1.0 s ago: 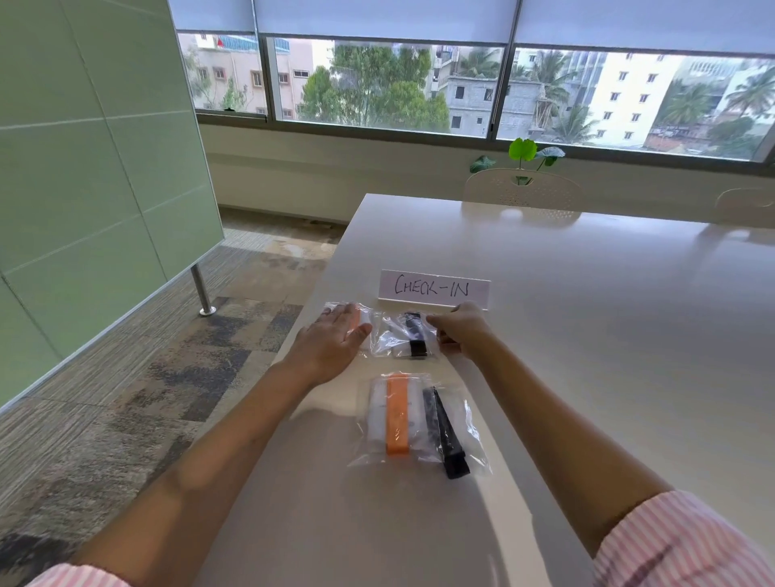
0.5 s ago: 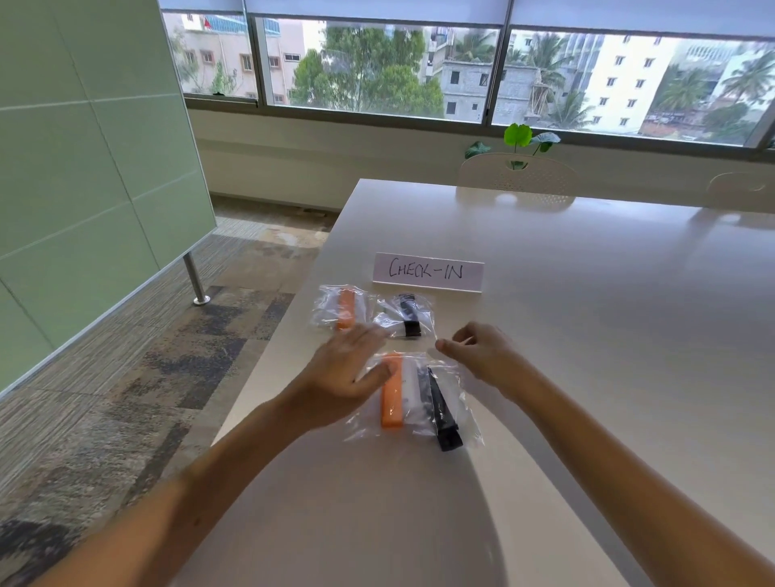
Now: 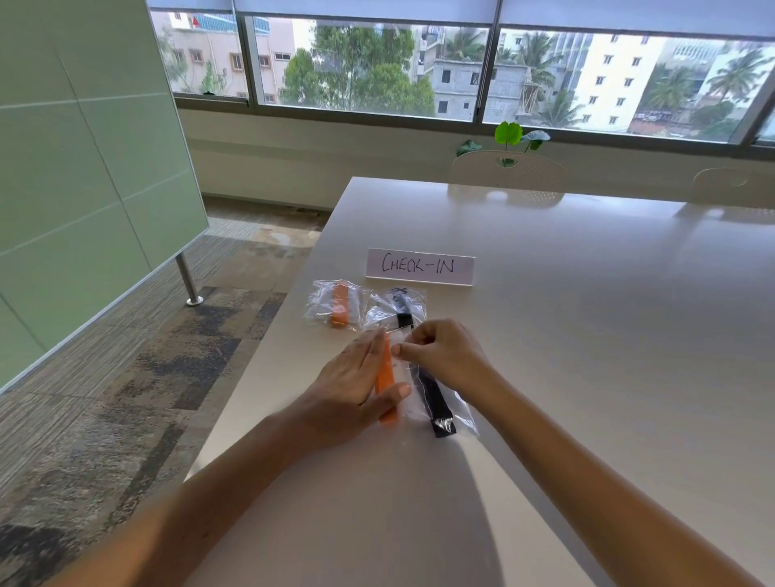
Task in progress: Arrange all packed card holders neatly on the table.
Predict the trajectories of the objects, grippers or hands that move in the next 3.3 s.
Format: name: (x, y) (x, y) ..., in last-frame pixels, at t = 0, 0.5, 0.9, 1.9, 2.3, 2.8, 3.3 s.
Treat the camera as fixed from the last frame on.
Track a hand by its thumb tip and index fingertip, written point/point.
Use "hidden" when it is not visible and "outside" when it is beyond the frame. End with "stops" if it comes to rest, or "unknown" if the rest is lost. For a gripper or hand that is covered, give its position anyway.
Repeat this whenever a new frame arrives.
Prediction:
bagged card holder with orange lanyard: (386, 380) (431, 330) (466, 305) (460, 312) stops
bagged card holder with black lanyard: (434, 399) (434, 399) (434, 399) (434, 399) (445, 402) (514, 328) (516, 316)
left hand: (405, 385)/(383, 326) (403, 366)/(387, 316) (419, 320)/(408, 297) (440, 382)/(435, 350) (442, 395)/(439, 356) (455, 390)/(438, 344) (463, 380)/(453, 345)
right hand: (390, 346)/(405, 351) (452, 320)/(455, 312) (480, 302)/(480, 305) (465, 346)/(475, 356) (443, 391)/(450, 387) (530, 326)/(533, 318) (531, 321)/(534, 320)

